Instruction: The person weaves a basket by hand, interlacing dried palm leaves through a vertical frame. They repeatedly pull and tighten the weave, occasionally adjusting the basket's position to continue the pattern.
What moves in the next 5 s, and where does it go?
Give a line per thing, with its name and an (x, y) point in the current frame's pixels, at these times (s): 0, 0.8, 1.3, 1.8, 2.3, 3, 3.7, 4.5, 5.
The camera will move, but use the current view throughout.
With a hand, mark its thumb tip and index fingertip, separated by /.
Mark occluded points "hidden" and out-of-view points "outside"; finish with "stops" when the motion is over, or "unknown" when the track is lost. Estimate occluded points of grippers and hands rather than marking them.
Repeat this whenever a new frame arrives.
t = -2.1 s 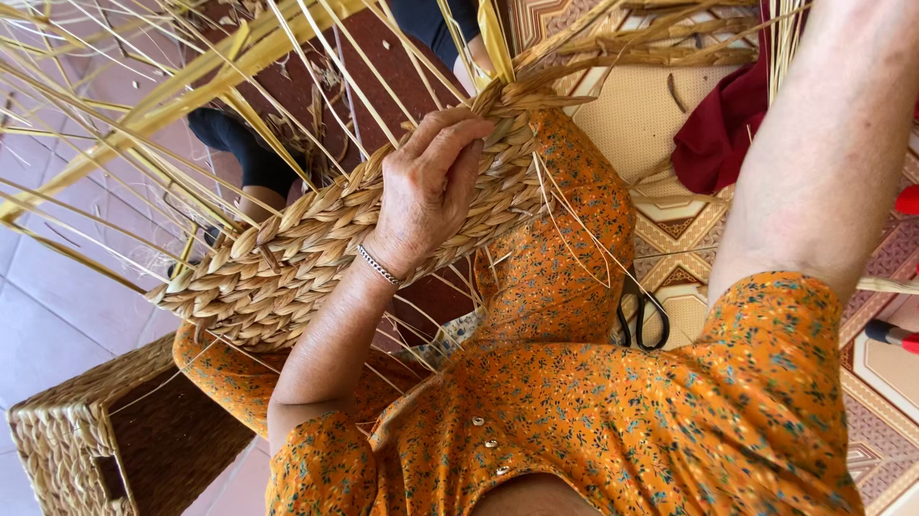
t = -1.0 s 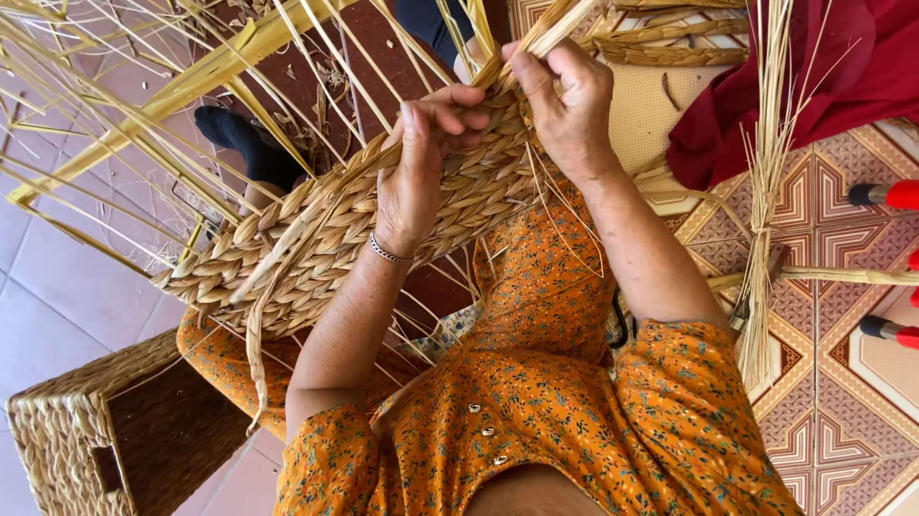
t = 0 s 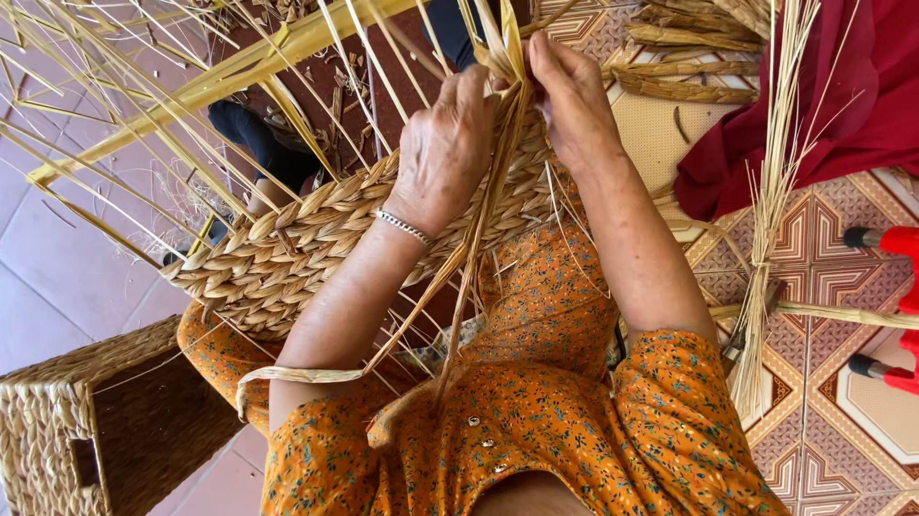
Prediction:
partly woven basket: (352, 229) (359, 229) (367, 228) (347, 238) (332, 249) (339, 243) (344, 248) (394, 228) (375, 219)
left hand: (484, 91)/(483, 65) (534, 149)/(504, 77) (348, 273)/(335, 231) (374, 295)/(374, 272) (461, 118)/(442, 82) (445, 157)/(455, 122) (444, 215)/(440, 146) (398, 151)/(392, 116) (386, 231)/(372, 235)
right hand: (530, 45)/(511, 63) (529, 55)/(535, 48) (521, 61)/(534, 54) (519, 134)/(496, 116) (496, 87)/(503, 72) (476, 90)/(483, 84) (481, 95)/(484, 90) (474, 148)/(474, 122) (499, 84)/(502, 97)

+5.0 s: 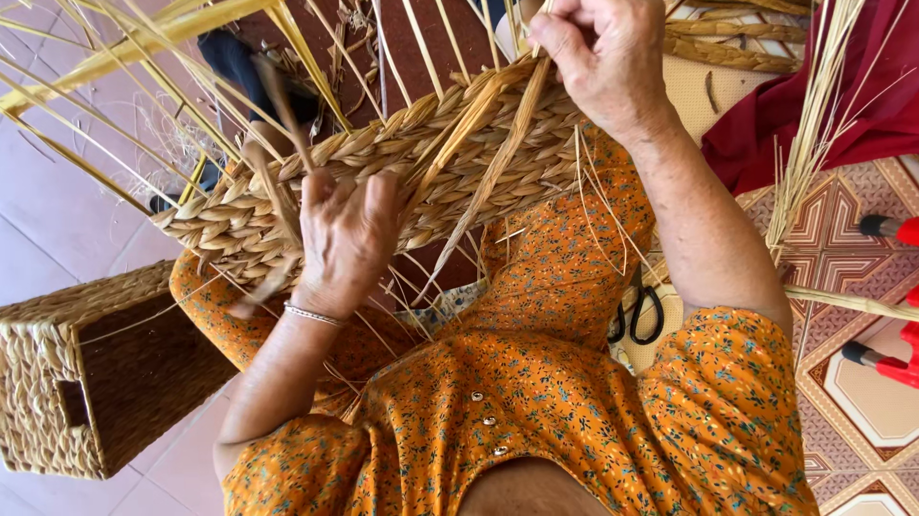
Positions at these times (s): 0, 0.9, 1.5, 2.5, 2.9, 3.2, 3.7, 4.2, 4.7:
partly woven basket: (395, 165) (388, 155) (390, 181) (368, 185) (389, 183) (390, 187) (439, 179) (411, 206) (431, 208)
left hand: (403, 181)/(388, 184) (462, 221)/(419, 127) (324, 77)/(338, 21) (491, 149)/(449, 55) (438, 131)/(419, 129) (369, 168)/(355, 158) (395, 169)/(402, 162) (415, 148)/(417, 151) (348, 44)/(331, 33)
right hand: (546, 19)/(548, 35) (538, 14)/(524, 8) (510, 62)/(516, 43) (521, 60)/(511, 61) (509, 45)/(516, 51) (508, 36)/(520, 47) (480, 64)/(458, 60) (410, 86)/(435, 82) (407, 91)/(430, 69)

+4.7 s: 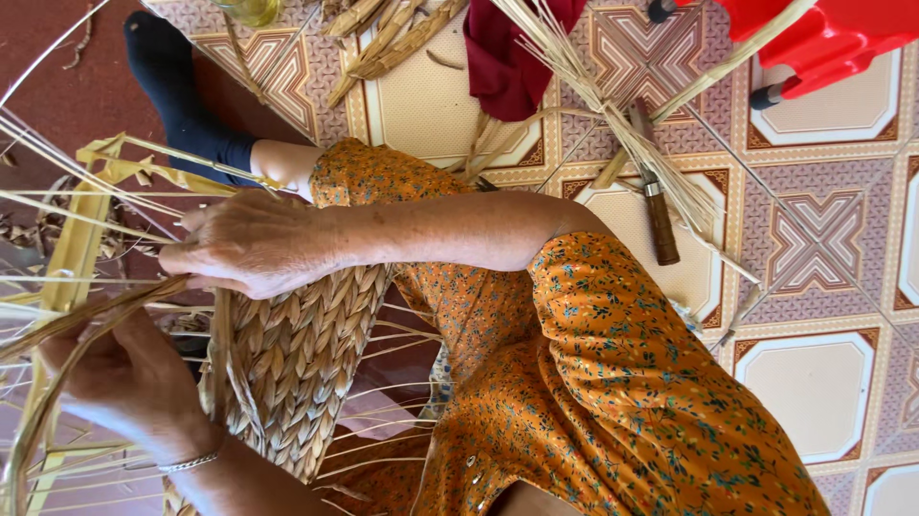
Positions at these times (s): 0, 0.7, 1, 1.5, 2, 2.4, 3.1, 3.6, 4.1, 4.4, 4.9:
partly woven basket: (287, 351) (284, 327) (267, 339) (262, 341) (250, 343) (261, 349) (251, 345) (248, 342) (263, 350) (259, 352) (250, 358)
left hand: (116, 304)/(103, 305) (179, 309)/(98, 278) (138, 313)/(150, 303) (227, 257)/(211, 275) (199, 265)/(173, 271) (185, 256)/(114, 261) (97, 272)/(40, 302) (60, 437)/(53, 381) (109, 444)/(16, 462) outside (253, 442)/(253, 428)
right hand: (196, 292)/(197, 267) (233, 240)/(242, 236) (238, 230)/(237, 219) (238, 218)/(243, 207) (228, 232)/(235, 226) (238, 228)/(238, 215) (230, 225)/(245, 214) (224, 234)/(220, 236) (233, 223)/(239, 229) (241, 220)/(254, 229) (237, 264)/(226, 256)

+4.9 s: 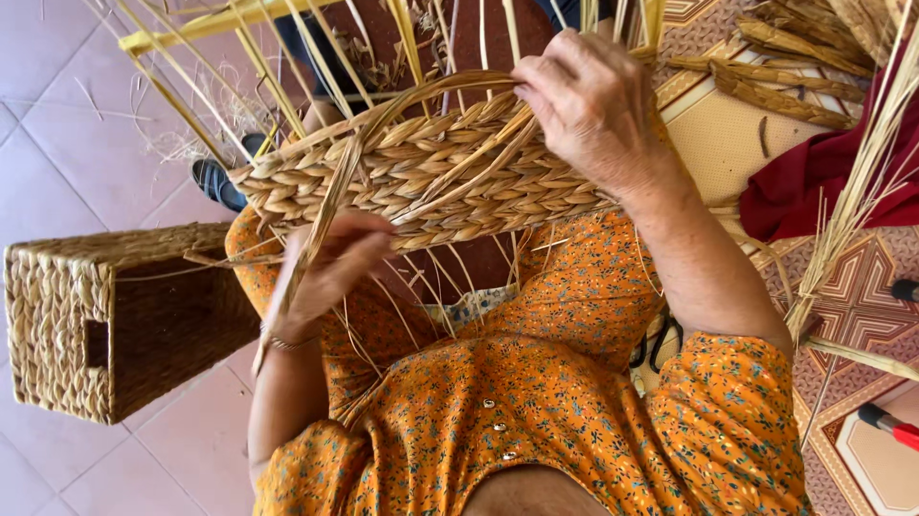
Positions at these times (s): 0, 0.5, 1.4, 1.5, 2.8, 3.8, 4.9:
partly woven basket: (438, 172) (435, 179) (441, 173) (448, 173) (456, 158) (445, 172) (440, 169)
left hand: (381, 237)/(389, 226) (501, 143)/(525, 110) (402, 130)/(381, 108) (381, 122)/(369, 120) (439, 181)/(447, 177) (413, 154)/(396, 166) (473, 165)/(484, 142)
right hand: (514, 90)/(522, 75) (531, 70)/(540, 74) (523, 57)/(535, 74) (555, 40)/(549, 28) outside (560, 37)/(569, 44) (530, 62)/(543, 54)

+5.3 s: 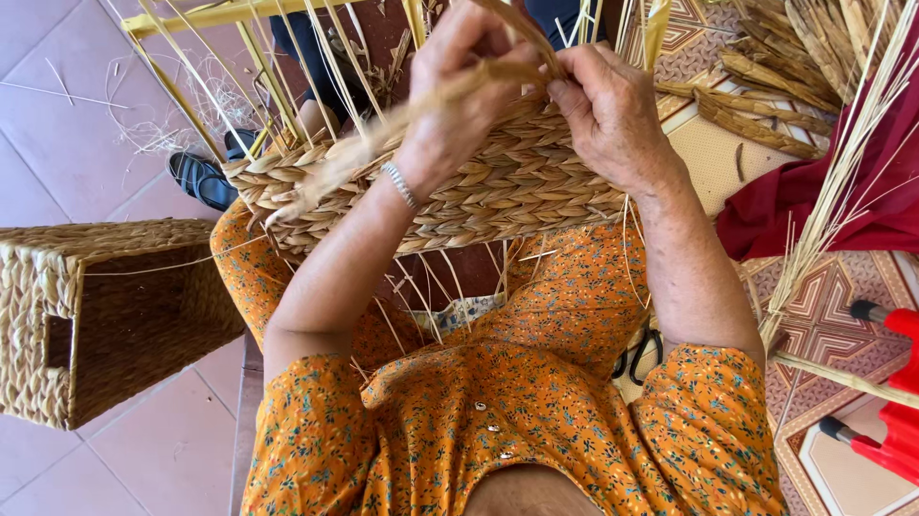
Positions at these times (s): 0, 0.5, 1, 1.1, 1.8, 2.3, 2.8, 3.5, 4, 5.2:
left hand: (523, 50)/(500, 52) (496, 188)/(496, 135) (436, 141)/(446, 114) (466, 199)/(462, 160) (478, 150)/(494, 97) (415, 102)/(449, 117) (389, 141)/(393, 102) (243, 190)/(242, 208) (247, 237)/(209, 154) (96, 206)/(106, 209)
right hand: (549, 79)/(550, 71) (532, 100)/(524, 99) (525, 55)/(536, 36) (520, 60)/(522, 54) (509, 92)/(518, 85) (505, 78)/(506, 73) (492, 104)/(505, 109) (518, 78)/(523, 77) (720, 89)/(717, 84) (563, 82)/(560, 64)

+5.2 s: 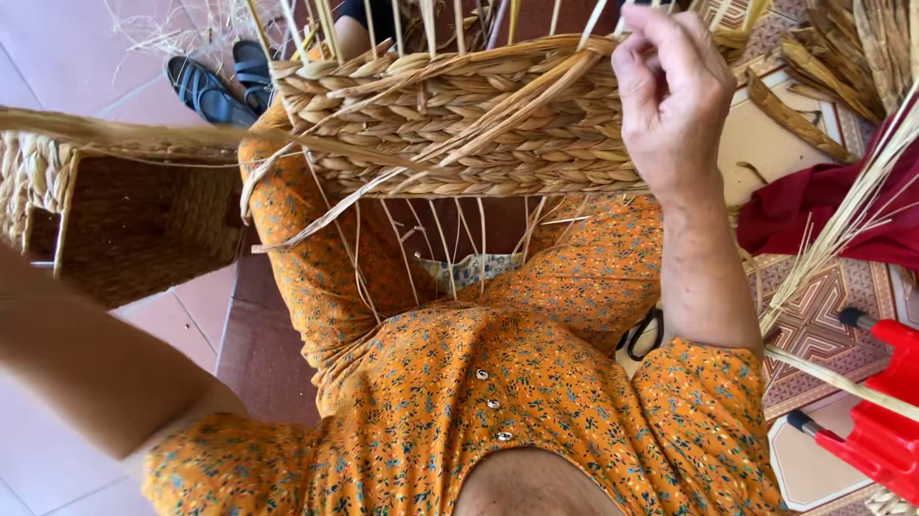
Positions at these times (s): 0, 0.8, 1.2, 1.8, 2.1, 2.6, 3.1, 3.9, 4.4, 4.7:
partly woven basket: (474, 122) (487, 138) (492, 131) (489, 136) (489, 140) (482, 138) (479, 143) (482, 139) (489, 147) (487, 144)
long dried leaf strand: (187, 138) (260, 158) (291, 152) (310, 168) (279, 222) (364, 163) (434, 219) (248, 100) (330, 69) (355, 79)
left hand: (69, 98)/(80, 105) (565, 77)/(550, 58) (487, 140)/(472, 125) (515, 121)/(531, 88) (543, 17)/(527, 18) (455, 117)/(479, 52) (412, 120)/(411, 113) (396, 96)/(410, 47) (501, 12)/outside (489, 20)/outside
right hand: (620, 46)/(622, 24) (579, 76)/(592, 70) (585, 21)/(593, 2) (552, 43)/(562, 37) (560, 47)/(562, 39) (534, 50)/(536, 45) (530, 41)/(545, 54) (507, 80)/(514, 50) (537, 16)/(534, 5) (518, 68)/(509, 71)

